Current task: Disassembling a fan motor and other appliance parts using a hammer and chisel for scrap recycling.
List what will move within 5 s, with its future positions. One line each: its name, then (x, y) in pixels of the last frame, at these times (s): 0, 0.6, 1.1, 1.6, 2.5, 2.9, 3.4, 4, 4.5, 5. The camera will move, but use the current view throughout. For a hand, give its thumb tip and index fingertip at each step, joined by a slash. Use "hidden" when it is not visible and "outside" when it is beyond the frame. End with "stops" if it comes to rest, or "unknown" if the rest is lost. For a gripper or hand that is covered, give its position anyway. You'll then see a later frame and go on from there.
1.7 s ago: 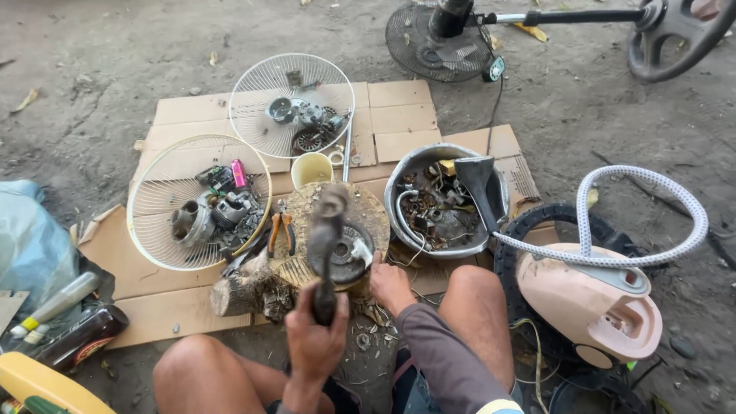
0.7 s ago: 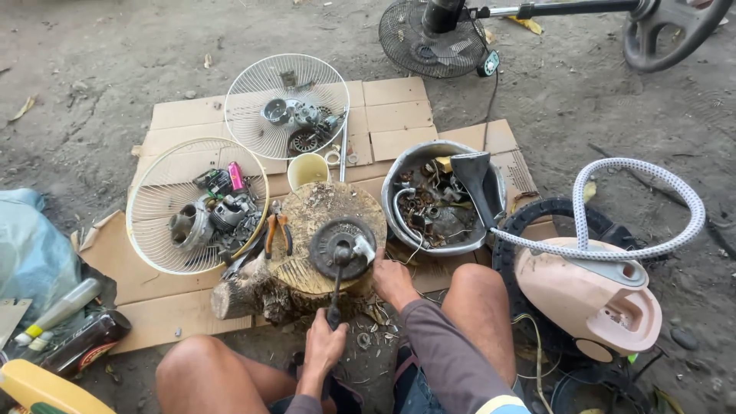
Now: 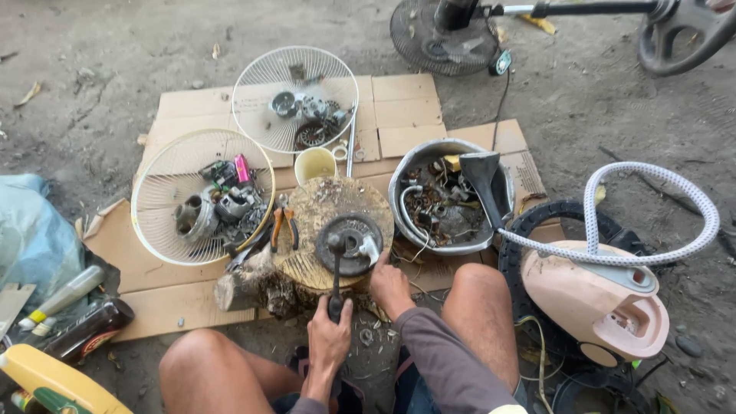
hammer with black handle: (337, 276) (316, 252) (351, 285) (351, 285) (338, 277) (355, 283) (270, 334) (356, 272) (234, 284) (350, 272)
left hand: (347, 304)/(345, 312) (342, 295)/(335, 289) (355, 317)/(349, 320) (352, 317)/(348, 321) (346, 313)/(343, 318) (357, 314)/(357, 312) (283, 310)/(278, 321) (356, 304)/(356, 301) (332, 268)/(322, 261) (352, 302)/(350, 297)
right hand: (378, 271)/(390, 250) (378, 271)/(387, 258) (383, 258)/(383, 272) (378, 262)/(382, 269) (383, 267)/(393, 255) (383, 258)/(385, 269) (384, 267)/(394, 251) (384, 256)/(389, 267) (385, 257)/(393, 260) (386, 257)/(395, 252)

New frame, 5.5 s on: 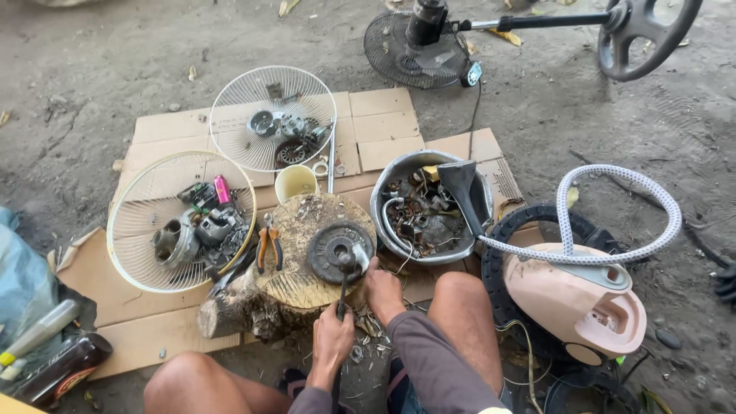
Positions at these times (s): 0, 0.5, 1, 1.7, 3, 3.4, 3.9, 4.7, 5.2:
hammer with black handle: (344, 290) (247, 373) (339, 277) (284, 263) (344, 284) (332, 252) (329, 257) (326, 257) (322, 252)
left hand: (347, 306)/(349, 304) (314, 283)/(321, 285) (343, 304)/(342, 303) (335, 276)/(336, 268) (349, 305)/(347, 305) (340, 275)/(328, 270) (327, 290)/(316, 261) (319, 294)/(311, 263) (312, 283)/(306, 250)
right hand: (373, 273)/(381, 263) (375, 273)/(383, 256) (373, 267)/(382, 256) (372, 275)/(381, 256) (378, 261)/(380, 277) (370, 272)/(384, 260) (373, 279)/(378, 254) (371, 271)/(374, 251) (367, 279)/(368, 253)

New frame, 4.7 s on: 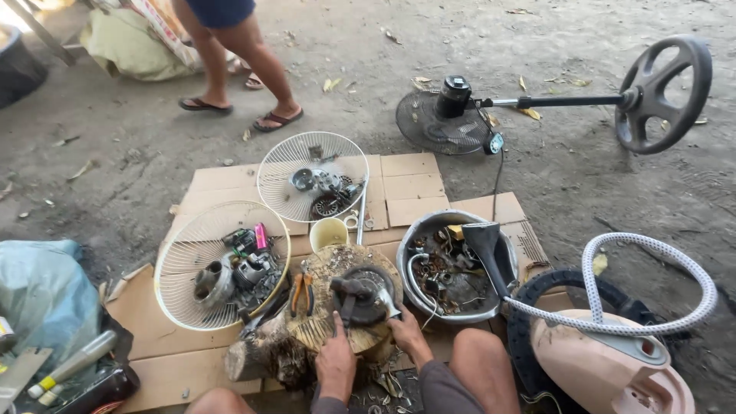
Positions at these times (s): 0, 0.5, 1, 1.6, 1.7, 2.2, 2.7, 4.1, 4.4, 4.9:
hammer with black handle: (347, 308) (344, 303) (334, 312) (345, 321) (346, 321) (347, 320) (348, 322) (347, 324) (348, 324) (344, 328)
small silver metal pipe fitting: (388, 302) (380, 311) (376, 310) (370, 303) (367, 306) (366, 322) (363, 339) (362, 332) (385, 291) (378, 292)
left hand: (339, 347)/(333, 314) (333, 335)/(328, 301) (325, 349)/(319, 314) (333, 362)/(331, 322) (335, 362)/(332, 323) (338, 365)/(333, 324) (340, 365)/(333, 325) (340, 363)/(332, 325) (339, 368)/(333, 326) (336, 370)/(329, 330)
right hand: (391, 323)/(394, 304) (388, 331)/(389, 305) (382, 330)/(383, 308) (379, 331)/(376, 296) (378, 334)/(371, 298) (377, 349)/(362, 310) (371, 361)/(361, 326) (361, 349)/(353, 327) (392, 310)/(392, 297) (387, 312)/(393, 294)

